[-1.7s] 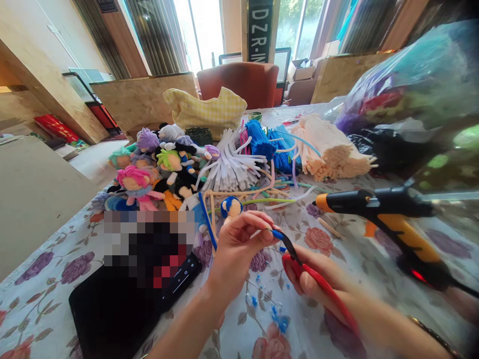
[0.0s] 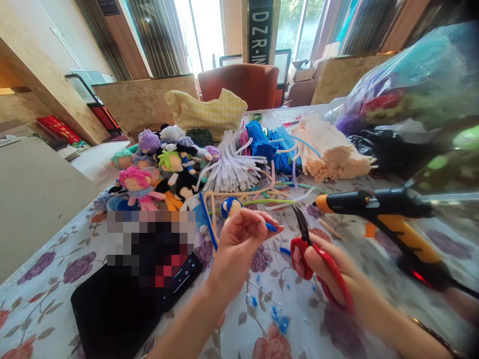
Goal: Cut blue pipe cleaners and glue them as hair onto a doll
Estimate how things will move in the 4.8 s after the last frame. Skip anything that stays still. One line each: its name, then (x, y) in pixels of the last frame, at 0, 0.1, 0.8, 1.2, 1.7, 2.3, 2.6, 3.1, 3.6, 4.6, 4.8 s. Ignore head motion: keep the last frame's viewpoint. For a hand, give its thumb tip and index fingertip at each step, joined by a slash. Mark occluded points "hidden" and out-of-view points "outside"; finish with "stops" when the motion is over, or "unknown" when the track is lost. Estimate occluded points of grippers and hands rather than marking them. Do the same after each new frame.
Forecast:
red-handled scissors: (313, 254) (313, 257) (309, 272) (309, 272) (308, 273) (310, 277) stops
right hand: (300, 245)/(301, 270) (300, 250)/(299, 272) (296, 269)/(295, 286) (295, 269)/(296, 285) (296, 272)/(300, 287) (290, 278)/(304, 290) (287, 274)/(295, 285) (284, 273)/(301, 283) (287, 272)/(306, 284) (284, 274)/(313, 284) (282, 274)/(311, 284)

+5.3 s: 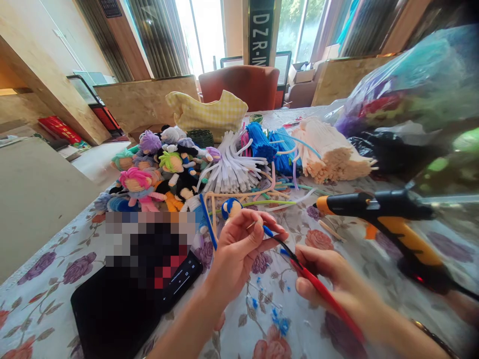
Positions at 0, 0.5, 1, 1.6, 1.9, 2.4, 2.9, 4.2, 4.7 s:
red-handled scissors: (311, 277) (311, 277) (315, 269) (314, 263) (313, 259) (314, 256) (314, 257) (317, 258) (320, 257)
short blue pipe cleaner piece: (268, 230) (267, 230) (266, 227) (272, 234) (281, 242) (285, 251) (284, 252) (288, 256) (293, 266)
left hand: (265, 222)/(264, 226) (264, 222)/(263, 225) (263, 218)/(261, 223) (277, 225)/(269, 228) (302, 256)/(281, 240) (308, 262)/(282, 247) (309, 264)/(281, 250) (304, 265)/(295, 275) (305, 278)/(298, 276)
right hand: (282, 276)/(313, 285) (282, 277)/(314, 287) (290, 264)/(307, 278) (289, 256)/(303, 271) (284, 252)/(295, 261) (288, 251)/(295, 252) (289, 256)/(298, 255) (289, 258)/(298, 256) (295, 261)/(304, 254)

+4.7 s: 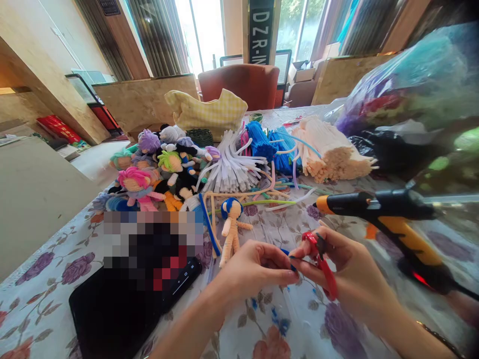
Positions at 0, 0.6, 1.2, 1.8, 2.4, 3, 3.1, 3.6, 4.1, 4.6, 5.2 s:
red-handled scissors: (320, 257) (317, 253) (316, 255) (314, 246) (311, 226) (299, 237) (300, 240) (304, 240) (299, 242) (296, 240) (296, 244)
short blue pipe cleaner piece: (293, 266) (273, 237) (280, 241) (288, 246) (285, 234) (276, 242) (275, 242) (273, 247) (271, 257) (267, 256) (268, 260)
left hand: (304, 279)/(298, 276) (292, 246)/(274, 249) (298, 249)/(285, 255) (298, 255)/(291, 265) (288, 243)/(281, 240) (276, 239)/(280, 246) (276, 241)/(279, 248) (269, 238)/(271, 245) (274, 244)/(272, 253) (273, 243)/(271, 244) (279, 245)/(273, 235)
right hand: (295, 261)/(304, 255) (289, 248)/(299, 253) (288, 251)/(295, 249) (288, 253)/(299, 244) (286, 233)/(293, 229) (272, 249)/(284, 243) (273, 249)/(285, 246) (276, 244)/(284, 245) (273, 254)/(282, 248) (274, 253)/(281, 250) (275, 258)/(280, 245)

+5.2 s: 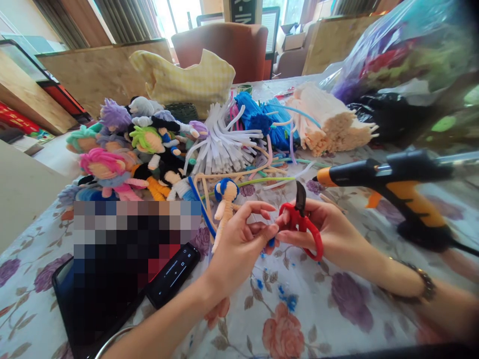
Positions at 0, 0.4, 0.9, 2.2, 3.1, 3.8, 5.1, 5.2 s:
red-handled scissors: (302, 220) (309, 218) (322, 216) (317, 235) (318, 238) (320, 238) (313, 239) (314, 239)
short blue pipe cleaner piece: (272, 240) (274, 232) (280, 217) (263, 206) (266, 210) (268, 214) (265, 207) (265, 208)
left hand: (282, 223)/(275, 213) (281, 216)/(275, 214) (283, 217)/(282, 236) (255, 207)/(258, 222) (260, 211)/(265, 224) (263, 214)/(268, 228) (257, 205)/(261, 213) (256, 204)/(261, 214)
right hand: (279, 238)/(284, 223) (281, 232)/(293, 221) (287, 221)/(304, 216) (284, 248)/(312, 244) (285, 250)/(318, 243) (288, 252)/(324, 242) (279, 248)/(319, 240) (281, 249)/(322, 240)

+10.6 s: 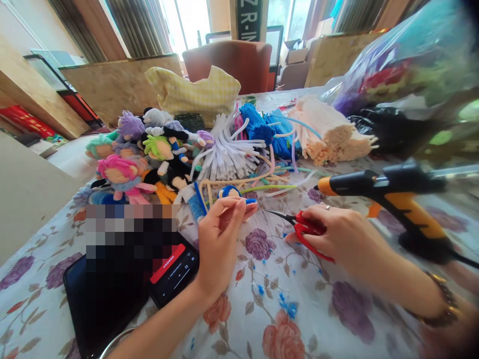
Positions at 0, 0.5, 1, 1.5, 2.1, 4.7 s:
red-handled scissors: (303, 227) (298, 215) stops
short blue pipe cleaner piece: (251, 201) (280, 227) (289, 238) (287, 248) (288, 219) hidden
blue-haired pipe cleaner doll: (230, 193) (230, 193) (230, 193) (230, 193) (230, 193) (256, 204)
left hand: (246, 201)/(248, 207) (275, 225)/(277, 230) (288, 237)/(290, 242) (284, 238)/(286, 254) (247, 204)/(247, 204) (260, 214)/(261, 182)
right hand: (296, 232)/(304, 231) (291, 235)/(282, 234) (295, 242)/(289, 247) (288, 248)/(293, 257) (298, 222)/(294, 228) unknown

